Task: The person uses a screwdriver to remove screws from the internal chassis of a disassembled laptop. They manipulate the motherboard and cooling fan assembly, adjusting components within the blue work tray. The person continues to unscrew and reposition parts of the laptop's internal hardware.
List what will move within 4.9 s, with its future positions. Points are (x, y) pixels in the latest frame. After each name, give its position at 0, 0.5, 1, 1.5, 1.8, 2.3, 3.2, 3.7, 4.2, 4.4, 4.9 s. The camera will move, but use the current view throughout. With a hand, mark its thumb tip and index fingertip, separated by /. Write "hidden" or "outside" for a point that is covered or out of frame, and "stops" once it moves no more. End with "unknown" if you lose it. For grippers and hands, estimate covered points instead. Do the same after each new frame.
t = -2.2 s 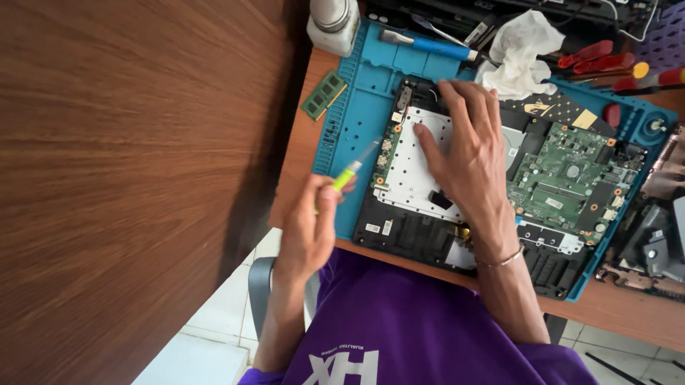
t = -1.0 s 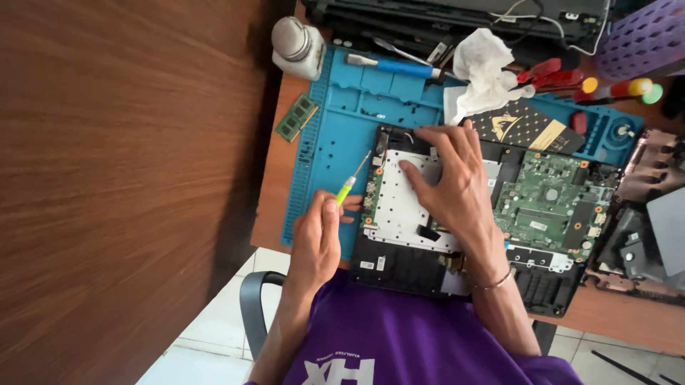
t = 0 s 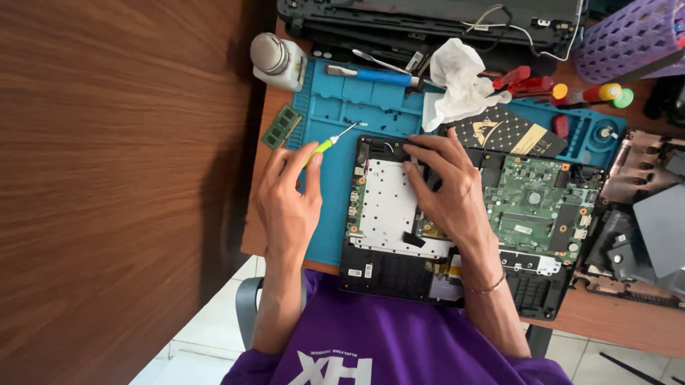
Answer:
lime-green precision screwdriver: (327, 144) (329, 153) (364, 196) (373, 205) (393, 205) (439, 185) (454, 179) hidden hidden hidden hidden
left hand: (319, 157)/(315, 145) (316, 161)/(316, 157) (350, 197)/(351, 192) (360, 206)/(357, 201) (388, 211)/(386, 201) (433, 182)/(421, 186) (454, 190)/(440, 172) (442, 192)/(457, 178) (450, 181)/(452, 176) (463, 190)/(438, 177) (444, 182)/(451, 174)
right hand: (407, 164)/(406, 146) (406, 165)/(406, 147) (404, 188)/(406, 176) (414, 202)/(412, 192) (424, 207)/(424, 199) (478, 209)/(493, 180) (484, 215)/(496, 185) stops

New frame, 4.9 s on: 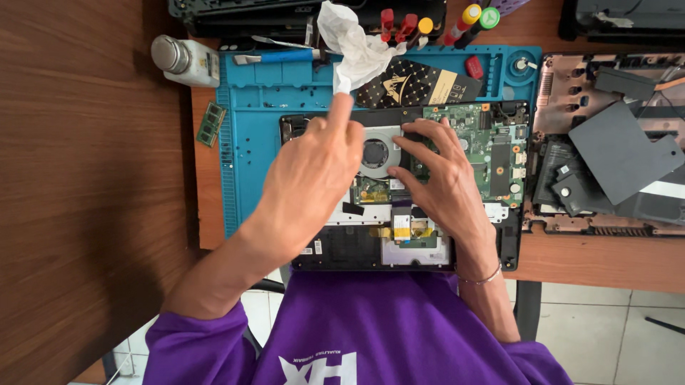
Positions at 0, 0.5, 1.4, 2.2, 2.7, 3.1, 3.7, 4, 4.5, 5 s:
left hand: (331, 144)/(332, 135) (339, 150)/(344, 137) (353, 150)/(331, 130) (344, 144)/(342, 135) (345, 137)/(343, 137) (330, 135)/(332, 132) (347, 136)/(345, 132) (338, 140)/(341, 132) (334, 143)/(338, 130) (361, 144)/(337, 131)

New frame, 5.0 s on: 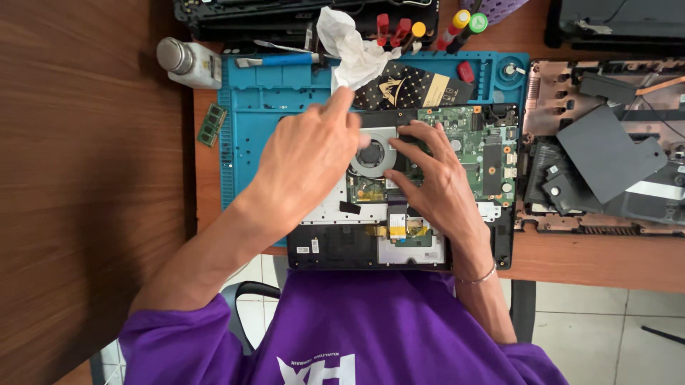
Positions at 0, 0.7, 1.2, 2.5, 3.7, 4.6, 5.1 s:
left hand: (357, 141)/(334, 129) (321, 127)/(317, 123) (379, 152)/(350, 145) (495, 108)/(503, 100) (535, 117)/(541, 107) (528, 117)/(540, 101) (542, 112)/(546, 105)
right hand: (387, 175)/(390, 141) (388, 175)/(389, 140) (394, 167)/(402, 140) (519, 138)/(548, 106) (525, 130)/(547, 105) (533, 135)/(545, 109) (532, 136)/(548, 107)

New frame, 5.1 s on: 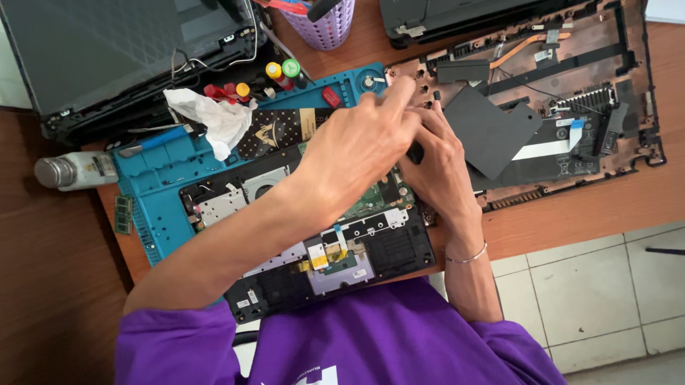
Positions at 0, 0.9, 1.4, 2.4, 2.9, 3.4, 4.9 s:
left hand: (382, 128)/(381, 122) (381, 132)/(381, 118) (370, 124)/(365, 113) (399, 137)/(407, 119) (384, 138)/(391, 119) (384, 133)/(383, 124) (390, 120)/(382, 114)

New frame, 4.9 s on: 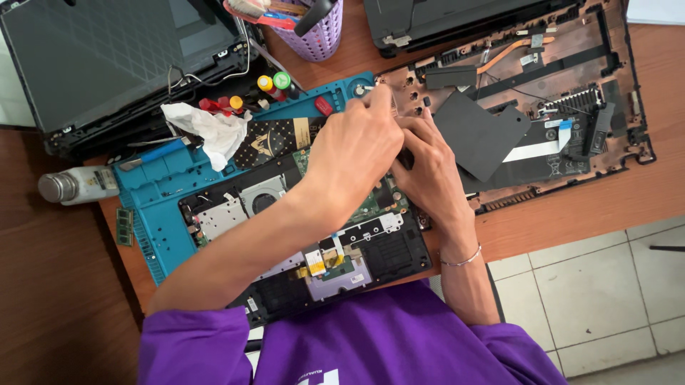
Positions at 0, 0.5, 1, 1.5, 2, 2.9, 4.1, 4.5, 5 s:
left hand: (376, 130)/(369, 123) (366, 133)/(362, 119) (360, 135)/(356, 127) (367, 149)/(366, 142) (371, 152)/(373, 143) (359, 127)/(358, 119) (368, 139)/(368, 130) (358, 146)/(355, 133) (355, 144)/(355, 133)

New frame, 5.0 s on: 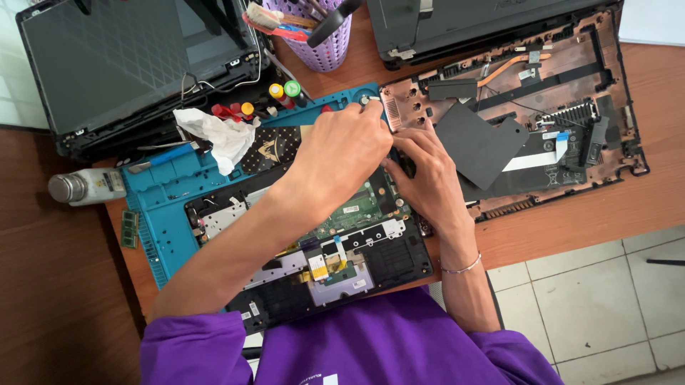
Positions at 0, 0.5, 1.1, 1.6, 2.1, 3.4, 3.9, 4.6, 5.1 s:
lime-green precision screwdriver: hidden hidden hidden hidden hidden (194, 226) (160, 284) (155, 297) (151, 280)
open laptop chassis with green motherboard and fan: (306, 229) (306, 229) (306, 229) (306, 229) (306, 229) (302, 244) (294, 244) (277, 250) (275, 237)
left hand: (362, 147)/(362, 137) (372, 148)/(372, 139) (377, 158)/(383, 144) (360, 145)/(357, 136) (367, 152)/(368, 140) (181, 248)/(199, 255) (151, 305)/(176, 289) (143, 315)/(175, 311) (143, 299)/(174, 295)
right hand: (384, 161)/(389, 142) (388, 162)/(391, 143) (391, 164)/(391, 139) (383, 161)/(387, 141) (386, 162)/(388, 142) (374, 172)/(378, 151) (367, 174)/(368, 159) (364, 175)/(367, 153) (351, 165)/(355, 145)

